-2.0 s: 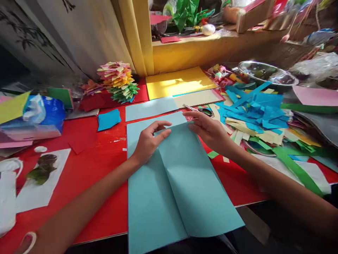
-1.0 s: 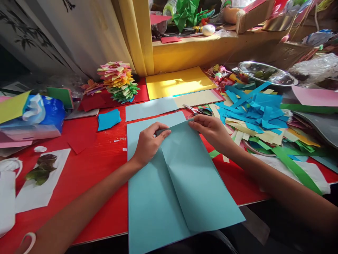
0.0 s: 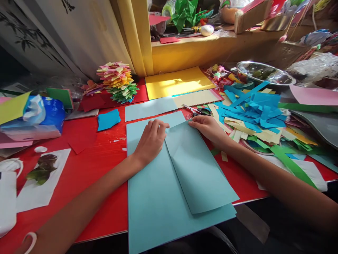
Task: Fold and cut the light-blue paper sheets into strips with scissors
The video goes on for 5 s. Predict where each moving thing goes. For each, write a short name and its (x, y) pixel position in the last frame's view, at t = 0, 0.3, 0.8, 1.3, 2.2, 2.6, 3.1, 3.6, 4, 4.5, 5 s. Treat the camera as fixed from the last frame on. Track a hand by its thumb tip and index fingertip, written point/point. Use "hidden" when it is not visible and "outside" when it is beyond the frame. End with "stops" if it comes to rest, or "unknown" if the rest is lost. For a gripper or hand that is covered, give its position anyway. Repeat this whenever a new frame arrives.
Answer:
folded light-blue paper sheet: (198, 167) (200, 168) (199, 166) (196, 166) (198, 164) (192, 179) (186, 173) (185, 171) (186, 173) (189, 181) (191, 181)
left hand: (164, 134)/(168, 128) (167, 140)/(171, 141) (179, 165)/(173, 140) (188, 183)/(187, 157) (206, 250)/(205, 180) (160, 134)/(158, 133) (154, 131)/(153, 128) (152, 130)/(151, 122) (156, 133)/(158, 129) (159, 135)/(160, 131) (161, 137)/(161, 132)
right hand: (189, 123)/(189, 128) (189, 123)/(189, 128) (189, 122)/(188, 127) (190, 123)/(190, 128) (190, 122)/(189, 127) (188, 124)/(183, 128) (180, 133)/(191, 139) (181, 131)/(184, 138) (184, 128)/(182, 124) (184, 129)/(193, 136) (186, 126)/(198, 136)

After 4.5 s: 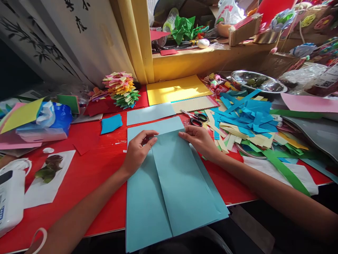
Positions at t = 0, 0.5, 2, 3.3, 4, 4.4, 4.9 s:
folded light-blue paper sheet: (184, 181) (185, 181) (183, 172) (182, 167) (166, 172) (172, 166) (179, 174)
left hand: (157, 138)/(158, 135) (159, 140)/(159, 135) (162, 120)/(159, 115) (158, 125)/(159, 128) (157, 124)/(158, 125) (158, 127)/(159, 129) (166, 147)/(166, 148)
right hand: (180, 133)/(188, 140) (182, 131)/(192, 140) (179, 133)/(178, 134) (169, 126)/(168, 125) (160, 123)/(159, 128) (163, 116)/(160, 122) (184, 88)/(183, 97)

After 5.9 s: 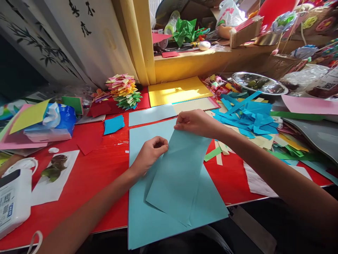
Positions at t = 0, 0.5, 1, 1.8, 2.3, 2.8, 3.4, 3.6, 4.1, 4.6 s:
folded light-blue paper sheet: (178, 174) (185, 147) (193, 131) (175, 129) (176, 177) (182, 171) (182, 171) (182, 171) (184, 175) (183, 176)
left hand: (170, 145)/(169, 147) (167, 145)/(166, 145) (166, 145)/(165, 145) (154, 129)/(165, 136) (159, 135)/(161, 133) (158, 136)/(159, 131) (154, 134)/(158, 130) (157, 136)/(159, 132) (162, 139)/(163, 134) (158, 137)/(162, 134)
right hand: (175, 127)/(178, 128) (185, 107)/(186, 110) (200, 90)/(202, 93) (213, 105)/(206, 110) (182, 128)/(177, 129) (179, 136)/(182, 141) (179, 136)/(184, 142) (179, 137)/(184, 142) (178, 138)/(181, 143) (183, 132)/(177, 134)

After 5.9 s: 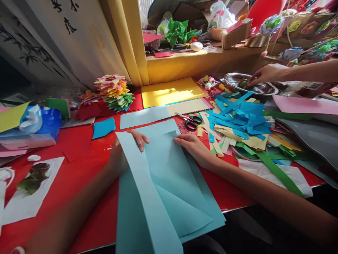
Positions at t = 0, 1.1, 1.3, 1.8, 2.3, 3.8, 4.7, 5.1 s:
folded light-blue paper sheet: (165, 188) (179, 186) (171, 187) (181, 195) (181, 200) (184, 200) (185, 190) (181, 186)
left hand: (134, 143)/(140, 148) (143, 142)/(146, 152) (142, 141)/(141, 155) (157, 143)/(154, 153) (163, 149)/(158, 159) (164, 154)/(160, 159) (156, 145)/(149, 148) (152, 144)/(150, 142)
right hand: (175, 139)/(178, 147) (171, 141)/(173, 150) (175, 138)/(176, 146) (171, 144)/(172, 154) (170, 146)/(166, 155) (169, 149)/(159, 150) (179, 134)/(170, 136) (177, 136)/(175, 143)

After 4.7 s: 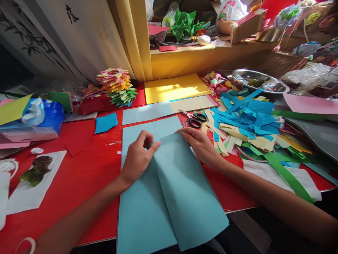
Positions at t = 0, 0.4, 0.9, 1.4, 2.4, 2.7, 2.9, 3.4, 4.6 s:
folded light-blue paper sheet: (187, 189) (184, 185) (176, 183) (179, 180) (177, 163) (176, 155) (176, 146) (173, 134) (167, 131)
left hand: (159, 142)/(152, 145) (155, 141)/(153, 139) (150, 137)/(151, 131) (155, 137)/(153, 140) (154, 138)/(153, 142) (155, 139)/(154, 143) (158, 141)/(155, 145) (159, 143)/(156, 148) (159, 144)/(163, 153)
right hand: (183, 132)/(174, 133) (181, 133)/(178, 140) (182, 131)/(180, 137) (186, 127)/(184, 134) (147, 117)/(152, 120) (148, 110)/(153, 114) (150, 103)/(153, 108) (153, 86)/(155, 93) (165, 157)/(164, 155)

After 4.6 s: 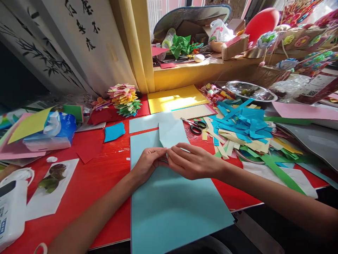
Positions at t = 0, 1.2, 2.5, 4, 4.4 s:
folded light-blue paper sheet: (173, 138) (175, 155) (167, 165) (177, 177) (180, 193)
left hand: (167, 149)/(171, 157) (161, 149)/(160, 154) (146, 136)/(148, 138) (154, 139)/(158, 137) (164, 148)/(167, 141)
right hand: (173, 161)/(171, 159) (161, 186)/(165, 182) (175, 140)/(173, 137) (179, 138)/(175, 141) (174, 145)/(168, 148)

